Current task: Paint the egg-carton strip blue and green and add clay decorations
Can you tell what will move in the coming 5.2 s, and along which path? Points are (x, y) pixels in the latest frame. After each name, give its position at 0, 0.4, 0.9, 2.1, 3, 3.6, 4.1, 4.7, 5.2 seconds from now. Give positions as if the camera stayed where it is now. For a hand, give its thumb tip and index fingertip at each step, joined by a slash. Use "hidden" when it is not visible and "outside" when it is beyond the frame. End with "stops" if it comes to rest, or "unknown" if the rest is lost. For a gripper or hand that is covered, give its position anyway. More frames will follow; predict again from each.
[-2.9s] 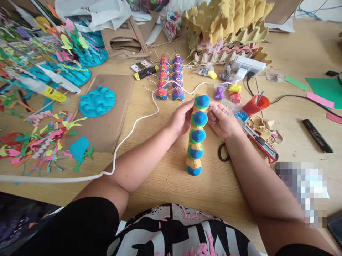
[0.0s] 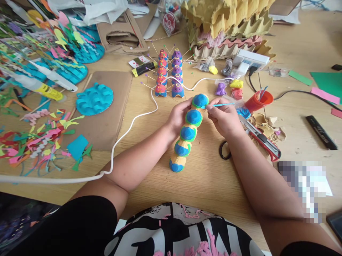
thin blue sculpting tool: (220, 105) (220, 107) (219, 106) (217, 109) stops
left hand: (196, 96)/(200, 102) (196, 96)/(197, 104) (199, 94)/(197, 103) (191, 87)/(198, 102) (192, 88)/(197, 103) (193, 94)/(198, 101) (194, 91)/(198, 100) (196, 92)/(198, 97) (199, 95)/(199, 101)
right hand: (204, 105)/(211, 108) (205, 106)/(211, 109) (205, 106)/(211, 109) (202, 108)/(208, 111) (202, 106)/(208, 111) (200, 108)/(206, 113) (201, 108)/(208, 113) (200, 110)/(206, 111) (200, 108)/(205, 111)

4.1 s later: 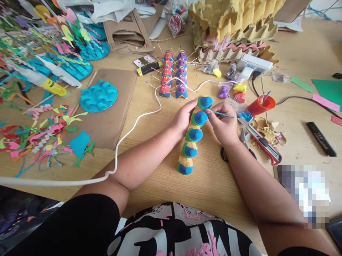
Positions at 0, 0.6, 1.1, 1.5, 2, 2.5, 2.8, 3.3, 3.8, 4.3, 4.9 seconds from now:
left hand: (198, 93)/(202, 102) (201, 94)/(202, 99) (204, 97)/(203, 103) (198, 91)/(202, 100) (199, 92)/(203, 102) (200, 93)/(204, 102) (198, 92)/(204, 101) (199, 91)/(204, 102) (200, 91)/(204, 102) (202, 99)/(199, 104) (203, 103)/(200, 111)
right hand: (206, 110)/(211, 115) (204, 112)/(210, 113) (204, 110)/(209, 113) (208, 107)/(213, 112) (208, 105)/(215, 112) (207, 105)/(214, 112) (208, 104)/(214, 112) (207, 104)/(214, 113) (209, 103)/(216, 111) (203, 112)/(208, 113) (202, 114)/(206, 113)

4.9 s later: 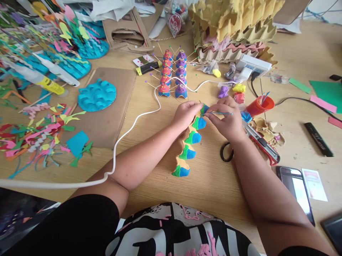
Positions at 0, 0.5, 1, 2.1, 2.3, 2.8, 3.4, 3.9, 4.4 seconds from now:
blue and green egg-carton strip: (192, 138) (196, 133) (202, 134) (202, 133) (200, 132) (201, 133) (206, 132) stops
thin blue sculpting tool: (219, 113) (224, 109) (224, 110) (225, 112) (221, 107) (226, 114) (231, 114) stops
left hand: (203, 103)/(200, 111) (200, 92)/(204, 101) (200, 91)/(204, 101) (198, 90)/(203, 100) (195, 89)/(201, 100) (200, 91)/(204, 101) (211, 103)/(207, 102) (209, 105)/(203, 107) (210, 99)/(204, 103)
right hand: (202, 113)/(205, 113) (210, 104)/(215, 109) (208, 103)/(214, 111) (208, 103)/(216, 112) (221, 96)/(225, 109) (212, 103)/(210, 110) (216, 101)/(214, 108) (214, 102)/(214, 110) (217, 103)/(213, 109)

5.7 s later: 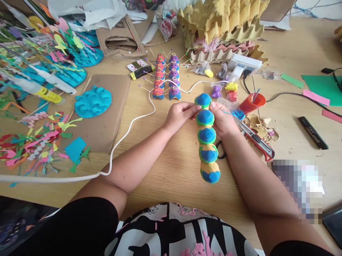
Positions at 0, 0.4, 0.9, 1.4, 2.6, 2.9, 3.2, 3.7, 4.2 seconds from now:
blue and green egg-carton strip: (207, 136) (208, 135) (213, 135) (211, 135) (195, 136) (192, 133) (184, 134) stops
thin blue sculpting tool: (226, 112) hidden hidden hidden (221, 114) (216, 106) (214, 115) (211, 111) (210, 111)
left hand: (204, 105)/(199, 112) (203, 104)/(197, 113) (201, 105)/(201, 107) (201, 106)/(198, 110) (191, 90)/(197, 101) (184, 87)/(192, 98) (188, 92)/(191, 105) (187, 95)/(191, 101) (187, 91)/(192, 101)
right hand: (209, 96)/(208, 109) (209, 98)/(208, 109) (212, 97)/(208, 109) (210, 98)/(208, 111) (205, 105)/(205, 114) (215, 97)/(214, 101) (199, 111)/(202, 110) (197, 110)/(203, 112) (194, 110)/(203, 113)

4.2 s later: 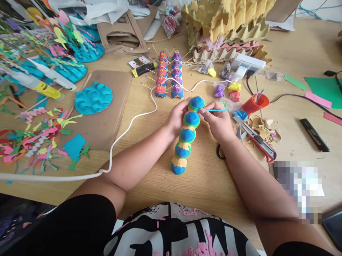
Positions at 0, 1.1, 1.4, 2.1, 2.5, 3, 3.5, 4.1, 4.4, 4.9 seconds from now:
thin blue sculpting tool: (213, 110) (214, 113) (215, 113) (217, 110) (222, 106) (214, 114) (211, 117) (223, 102) (218, 101) (220, 114)
left hand: (190, 90)/(195, 100) (192, 93)/(194, 102) (192, 94)/(196, 102) (192, 92)/(196, 102) (188, 87)/(194, 104) (195, 92)/(196, 105) (191, 96)/(196, 101) (203, 106)/(202, 102) (210, 114)/(205, 108) (203, 105)/(204, 102)
right hand: (198, 109)/(206, 113) (196, 110)/(204, 114) (198, 110)/(204, 114) (202, 109)/(207, 112) (214, 99)/(214, 106) (203, 113)/(202, 113) (204, 117)/(206, 119) (232, 87)/(224, 98) (226, 89)/(206, 93) (206, 102)/(205, 111)

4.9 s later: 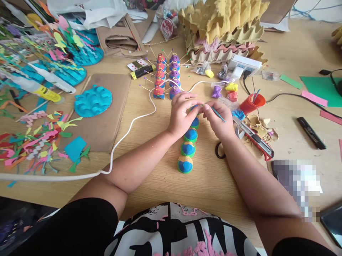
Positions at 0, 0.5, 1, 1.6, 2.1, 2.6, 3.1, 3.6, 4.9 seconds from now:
blue and green egg-carton strip: (191, 137) (191, 137) (191, 137) (191, 137) (191, 137) (191, 137) (191, 137) (191, 136) (198, 132)
small piece of green clay: (208, 108) (205, 107) (204, 108) (203, 108) (198, 104) (192, 101) (191, 100) (193, 99) (200, 105)
left hand: (201, 106)/(202, 103) (201, 105)/(203, 105) (201, 108)/(204, 106) (201, 109)/(203, 108) (198, 105)/(199, 102) (195, 102)/(193, 99) (191, 100)/(192, 99) (193, 99)/(194, 99) (200, 107)/(195, 107)
right hand: (204, 103)/(203, 112) (208, 101)/(203, 115) (203, 104)/(203, 113) (201, 107)/(204, 112) (207, 102)/(207, 110) (205, 105)/(206, 108) (206, 104)/(205, 115) (208, 96)/(208, 109) (221, 89)/(215, 106)

